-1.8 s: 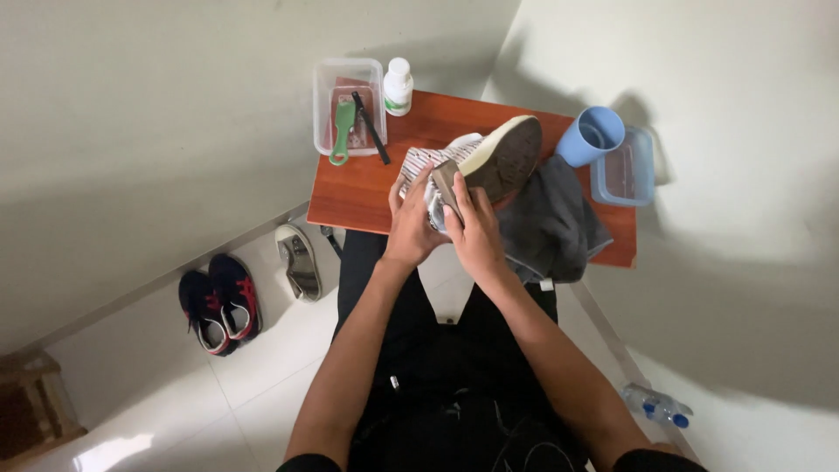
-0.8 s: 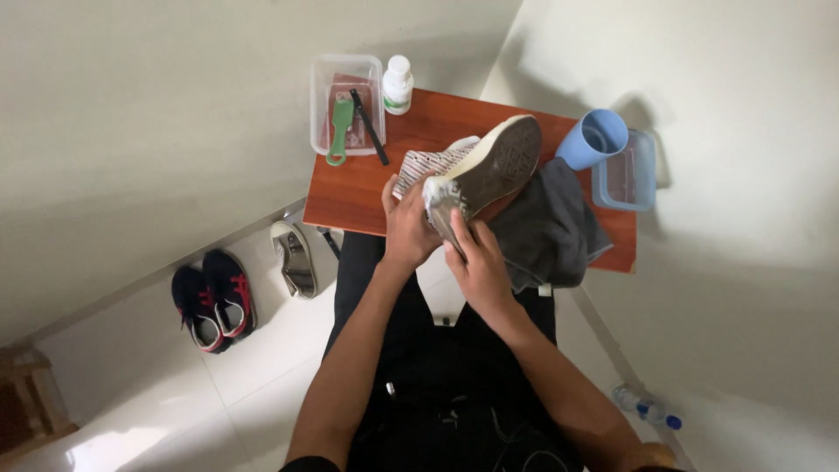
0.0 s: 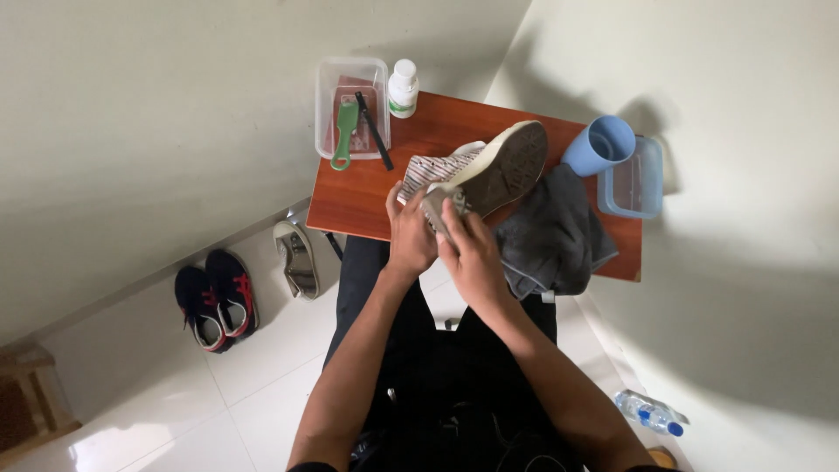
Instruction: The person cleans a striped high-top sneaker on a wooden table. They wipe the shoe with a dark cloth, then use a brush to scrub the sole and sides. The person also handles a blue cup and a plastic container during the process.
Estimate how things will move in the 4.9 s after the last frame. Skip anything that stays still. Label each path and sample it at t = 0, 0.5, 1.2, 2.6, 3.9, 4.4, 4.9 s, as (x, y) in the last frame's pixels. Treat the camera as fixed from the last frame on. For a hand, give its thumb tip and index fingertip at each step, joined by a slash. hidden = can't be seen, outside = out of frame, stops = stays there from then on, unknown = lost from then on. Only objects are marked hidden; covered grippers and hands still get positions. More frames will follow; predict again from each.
wooden scrub brush: (440, 214) (466, 207) (454, 232) (462, 235) (469, 230) (457, 208) (452, 199)
right hand: (439, 236)/(444, 201) (463, 226)/(471, 192) (454, 254)/(458, 219) (458, 254)/(467, 216) (465, 251)/(475, 212) (456, 231)/(465, 194) (452, 220)/(460, 184)

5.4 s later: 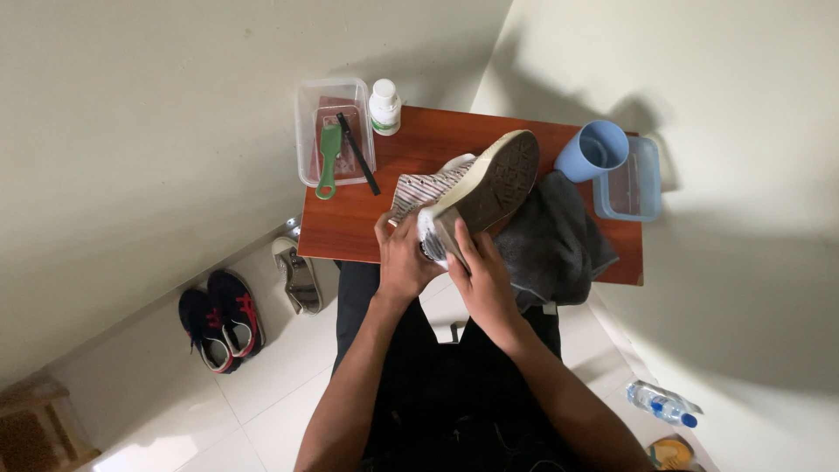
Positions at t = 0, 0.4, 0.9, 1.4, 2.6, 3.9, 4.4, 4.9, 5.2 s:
wooden scrub brush: (451, 236) (450, 232) (444, 246) (451, 266) (445, 237) (448, 231) (446, 223) (462, 255) (448, 228)
right hand: (450, 258)/(458, 220) (449, 252)/(457, 214) (451, 271)/(454, 230) (450, 286)/(452, 248) (446, 259)/(452, 221) (447, 254)/(455, 213) (443, 245)/(451, 207) (461, 277)/(471, 238) (445, 250)/(452, 211)

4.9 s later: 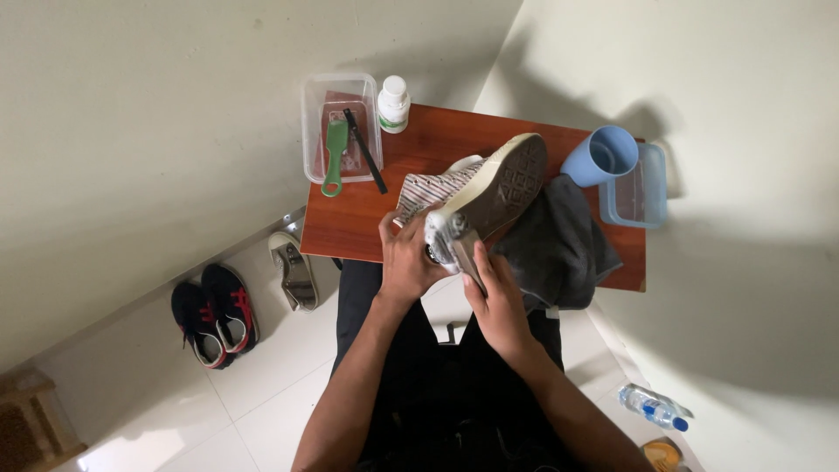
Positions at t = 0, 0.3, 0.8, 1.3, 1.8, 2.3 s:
wooden scrub brush: (468, 257) (455, 229) (460, 234) (466, 253) (465, 241) (473, 258)
right hand: (466, 279)/(478, 241) (451, 252)/(461, 213) (456, 256)/(467, 217) (466, 273)/(475, 233) (462, 261)/(472, 225) (470, 272)/(482, 235)

